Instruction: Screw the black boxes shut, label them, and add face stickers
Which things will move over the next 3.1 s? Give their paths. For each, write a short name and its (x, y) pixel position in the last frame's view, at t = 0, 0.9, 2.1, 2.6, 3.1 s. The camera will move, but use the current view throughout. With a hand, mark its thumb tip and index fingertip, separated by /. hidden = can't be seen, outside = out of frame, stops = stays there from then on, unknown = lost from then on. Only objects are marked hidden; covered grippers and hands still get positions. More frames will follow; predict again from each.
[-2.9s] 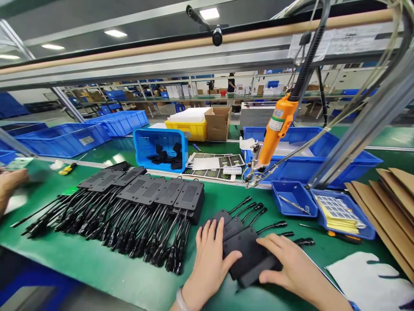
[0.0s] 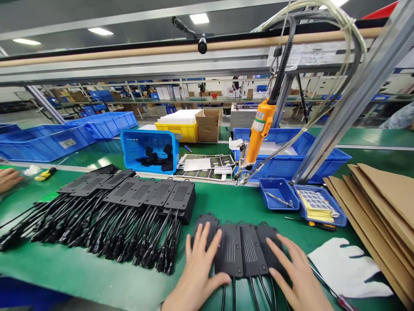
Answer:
black box with cables: (206, 235) (201, 236) (202, 248) stops
black box with cables: (230, 251) (223, 244) (227, 252) stops
black box with cables: (252, 251) hidden (253, 257) stops
black box with cables: (273, 247) hidden (279, 257) (279, 258) (279, 262)
left hand: (223, 270)/(221, 232) (218, 271)/(214, 234) (218, 293)/(221, 251) (231, 301)/(227, 248) (201, 268)/(201, 236)

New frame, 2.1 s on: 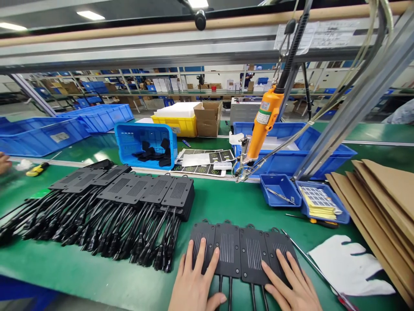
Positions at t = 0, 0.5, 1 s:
left hand: (217, 290)/(221, 249) (232, 299)/(227, 246) (201, 266)/(201, 234)

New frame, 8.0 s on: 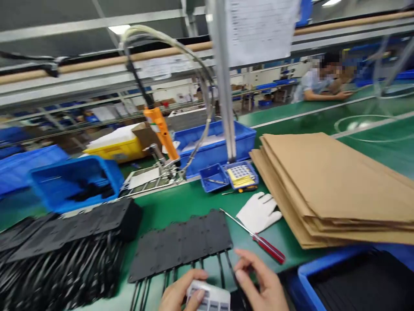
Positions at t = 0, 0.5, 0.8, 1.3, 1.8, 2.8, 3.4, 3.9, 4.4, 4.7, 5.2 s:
right hand: (235, 270)/(231, 254) (220, 241)/(220, 231) (219, 239)/(220, 233) (220, 240)/(220, 232) (223, 233)/(222, 224) (197, 247)/(199, 256) (197, 249)/(199, 257) (199, 246)/(198, 246) (167, 305)/(165, 286) (160, 302)/(160, 299) (160, 306)/(154, 301)

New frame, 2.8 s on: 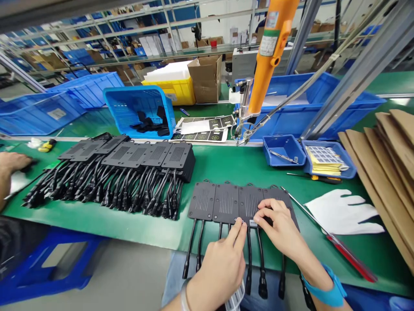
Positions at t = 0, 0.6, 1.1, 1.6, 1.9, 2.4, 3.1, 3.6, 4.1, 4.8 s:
sheet of small white labels: (235, 296) (236, 300) (237, 301) (235, 261) (227, 265) (220, 266) (220, 269) (221, 263) (220, 275) (221, 275)
small white label: hidden hidden hidden hidden hidden hidden (219, 236) (215, 244) (225, 221) (224, 220)
left hand: (235, 253)/(244, 224) (236, 256)/(251, 226) (238, 255)/(253, 226) (231, 251)/(231, 240) (223, 256)/(228, 254) (217, 249)/(219, 251) (222, 261)/(224, 252) (221, 260)/(223, 244) (207, 250)/(220, 221) (208, 249)/(220, 223)
right hand: (256, 215)/(256, 223) (257, 217)/(256, 224) (262, 216)/(257, 215) (241, 259)/(238, 242) (236, 254)/(234, 251) (233, 256)/(228, 249) (228, 253)/(218, 245) (227, 248)/(221, 243) (227, 212)/(228, 204) (228, 214)/(229, 207)

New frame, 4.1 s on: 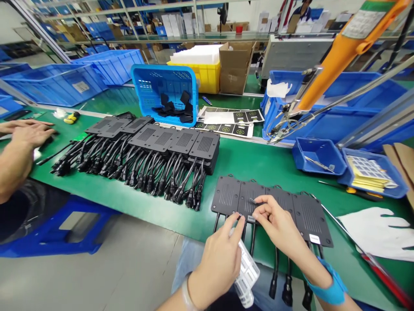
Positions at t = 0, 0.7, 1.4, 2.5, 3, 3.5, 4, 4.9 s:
sheet of small white labels: (245, 272) (246, 273) (247, 273) (221, 264) (222, 266) (222, 266) (223, 267) (255, 135)
left hand: (231, 245)/(244, 219) (232, 245)/(245, 220) (232, 245)/(250, 222) (206, 235)/(218, 213) (207, 239)/(218, 213) (207, 239)/(223, 213) (208, 236)/(220, 212) (248, 134)/(256, 132)
right hand: (255, 211)/(254, 202) (255, 213)/(254, 205) (255, 213)/(254, 205) (228, 206)/(227, 212) (227, 205)/(226, 210) (227, 205)/(226, 210) (235, 210)/(221, 202) (338, 250)/(324, 236)

